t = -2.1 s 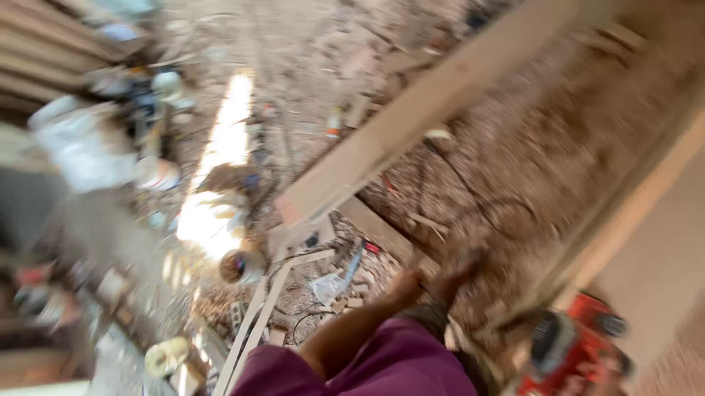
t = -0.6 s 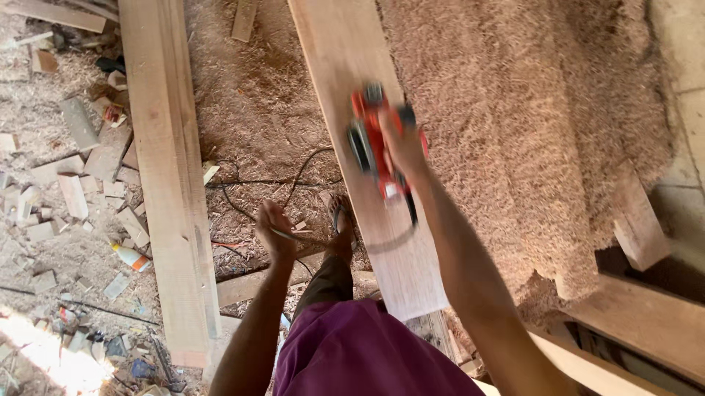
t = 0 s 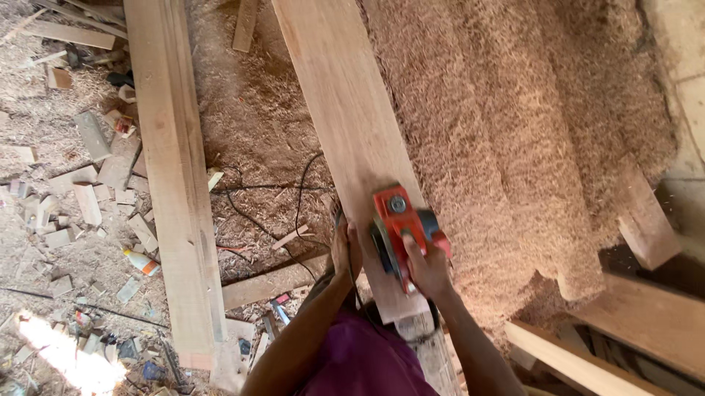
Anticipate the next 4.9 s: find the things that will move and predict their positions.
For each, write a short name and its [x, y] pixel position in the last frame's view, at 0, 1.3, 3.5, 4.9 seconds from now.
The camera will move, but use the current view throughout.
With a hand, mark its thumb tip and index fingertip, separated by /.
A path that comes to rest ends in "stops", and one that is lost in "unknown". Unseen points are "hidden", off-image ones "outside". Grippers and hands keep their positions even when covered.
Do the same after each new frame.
red electric hand planer: [405, 236] [444, 314] [349, 55] [420, 341]
long wide wooden plank: [352, 148] [343, 141] [346, 145] [370, 196]
left hand: [354, 225]/[349, 219] [367, 275]/[358, 275] [317, 160]/[325, 169] [321, 150]/[332, 170]
right hand: [408, 240]/[404, 252] [453, 325]/[446, 310] [335, 21]/[339, 40] [426, 361]/[426, 339]

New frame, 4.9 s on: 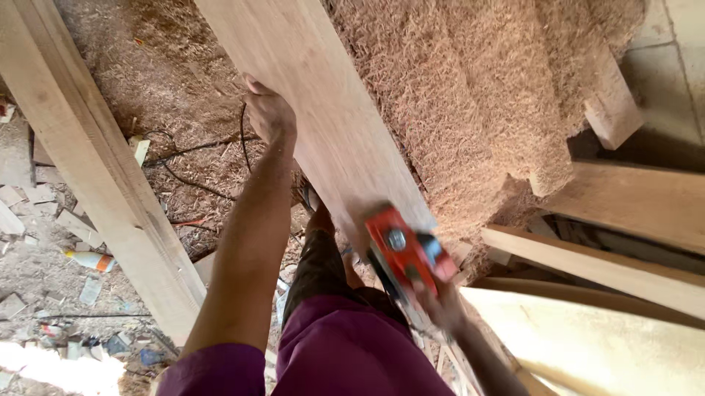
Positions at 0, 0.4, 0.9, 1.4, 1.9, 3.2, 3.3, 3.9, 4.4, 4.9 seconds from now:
red electric hand planer: [405, 259] [342, 150] [387, 276] [292, 126] [256, 35] [425, 291] [425, 285] [391, 253] [393, 255] [393, 242]
long wide wooden plank: [319, 116] [311, 112] [318, 121] [288, 80] [288, 80] [238, 104] [226, 118] outside hidden [67, 142]
left hand: [246, 70]/[267, 94] [241, 60]/[249, 60] [255, 70]/[272, 88] [235, 184]/[253, 191] [252, 207]/[263, 208] [309, 239]/[311, 222] [288, 259]/[289, 237] unknown
right hand: [415, 276]/[411, 255] [342, 146]/[345, 163] [399, 300]/[392, 282] [297, 120]/[306, 143] outside/[245, 8] [424, 298]/[427, 291] [423, 294]/[422, 291] [382, 258]/[386, 239] [383, 263]/[390, 233] [385, 249]/[388, 228]

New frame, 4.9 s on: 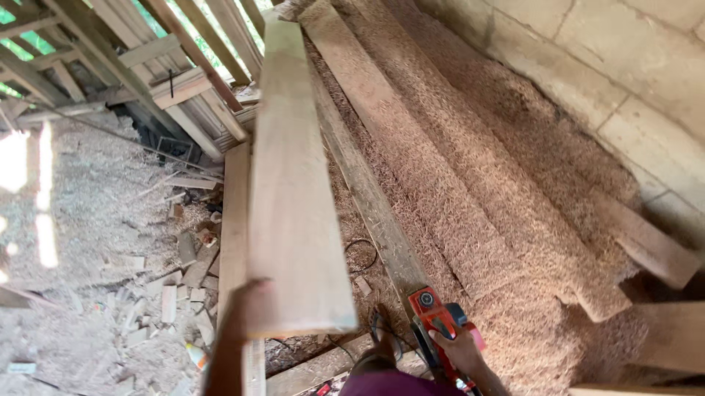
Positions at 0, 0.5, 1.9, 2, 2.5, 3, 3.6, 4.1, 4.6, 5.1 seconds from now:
red electric hand planer: [443, 332] [448, 330] [454, 339] [455, 339] [453, 338] outside [458, 375] [415, 284] [352, 167] [389, 220]
long wide wooden plank: [293, 187] [344, 173] [374, 238] [374, 239] [343, 210] [360, 226] [378, 237] [372, 228] [361, 202] [364, 209]
left hand: [267, 278]/[271, 281] [405, 293]/[393, 293] [416, 291]/[406, 309] [416, 291]/[403, 307] [378, 307]/[366, 299] [382, 311]/[380, 309] [373, 274]/[358, 272] [366, 272]/[356, 256] [367, 274]/[356, 262] [362, 262]/[351, 233]
right hand: [433, 333]/[440, 322] [440, 329]/[449, 340] [452, 340]/[460, 351] [453, 341]/[460, 353] [449, 340]/[454, 345] outside/[512, 395] [464, 395]/outside [412, 291]/[416, 303] [342, 156]/[345, 160] [380, 210]/[383, 208]

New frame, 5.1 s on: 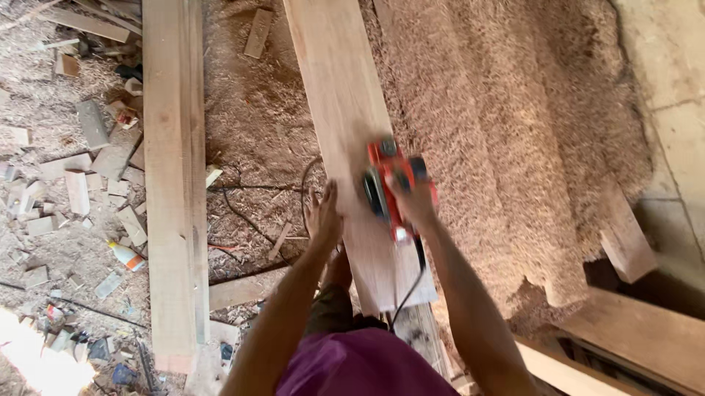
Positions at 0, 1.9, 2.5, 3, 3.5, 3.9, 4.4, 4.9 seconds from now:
red electric hand planer: [394, 189] [418, 254] [397, 174] [351, 15] [408, 276] [368, 171] [340, 28] [422, 289]
long wide wooden plank: [357, 154] [347, 127] [349, 132] [346, 113] [349, 122] [348, 111] [347, 102] [348, 138]
left hand: [341, 215]/[334, 178] [340, 218]/[327, 174] [342, 231]/[330, 184] [340, 225]/[331, 178] [334, 213]/[338, 205] [335, 220]/[338, 215] [336, 218]/[325, 200] [341, 193]/[320, 166]
right hand: [386, 176]/[388, 168] [413, 261]/[414, 259] [387, 168]/[392, 170] outside [403, 293]/[409, 281] [362, 169]/[366, 175] outside/[333, 15] [418, 301]/[419, 293]

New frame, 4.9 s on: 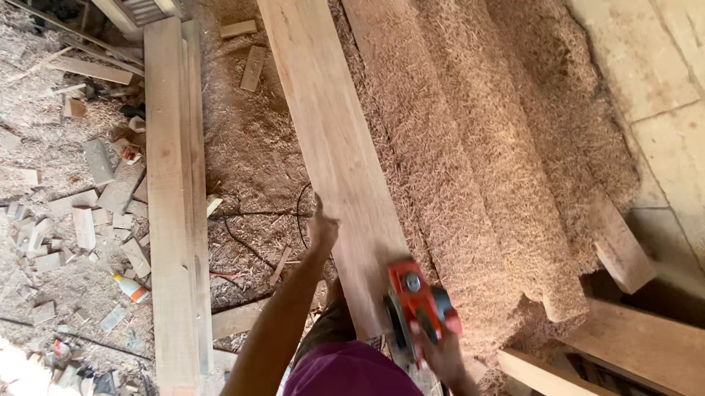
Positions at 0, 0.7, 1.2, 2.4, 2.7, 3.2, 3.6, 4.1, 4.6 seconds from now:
red electric hand planer: [419, 310] [356, 108] [380, 232] [429, 339] [393, 234] [379, 177] [434, 347] outside [427, 382]
long wide wooden plank: [339, 165] [340, 167] [344, 184] [349, 200] [346, 193] [345, 188] [345, 189] [341, 200] [316, 220]
left hand: [335, 218]/[313, 194] [336, 228]/[316, 204] [326, 228]/[322, 217] [324, 229]/[320, 215] [322, 236]/[324, 220] [325, 235]/[322, 219] [320, 224]/[319, 211] [347, 281]/[343, 278] [333, 282]/[328, 301]
right hand: [415, 323]/[416, 314] [336, 84]/[343, 98] [371, 234]/[374, 222] [425, 357]/[428, 354] [386, 238]/[387, 239] [365, 166]/[366, 161] [434, 360]/[435, 348] outside [426, 393]/[426, 379]

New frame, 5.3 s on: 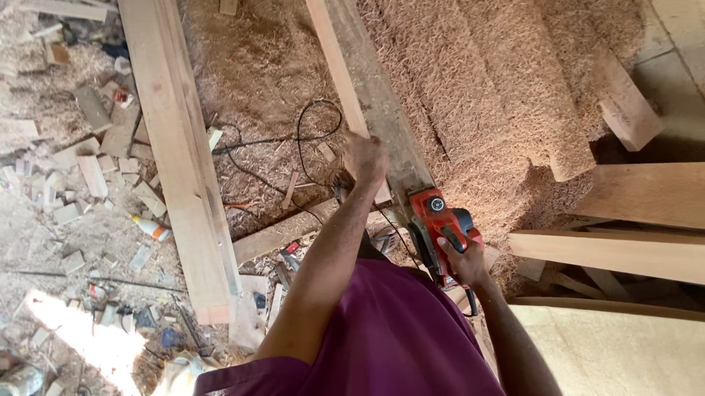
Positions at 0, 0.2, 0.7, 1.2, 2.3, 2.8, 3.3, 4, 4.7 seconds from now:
red electric hand planer: [443, 234] [444, 234] [447, 235] [443, 235] [426, 187] [369, 65] [431, 195] [368, 55] [418, 164]
long wide wooden plank: [346, 93] [347, 99] [353, 103] [328, 65] [323, 50] [316, 26] [329, 60] [335, 72] [335, 80]
left hand: [373, 138]/[357, 137] [373, 138]/[358, 139] [378, 141]/[363, 141] [366, 138]/[357, 144] [344, 149]/[319, 133] [339, 148]/[318, 128] [344, 152]/[321, 138] [343, 147]/[318, 133] [345, 152]/[322, 139]
right hand: [442, 241]/[444, 254] [444, 242]/[447, 253] [448, 242]/[454, 256] [445, 240]/[448, 248] [420, 190]/[424, 201] [351, 43]/[357, 47] [426, 204]/[427, 194] [347, 38]/[354, 53] [415, 175]/[415, 170]

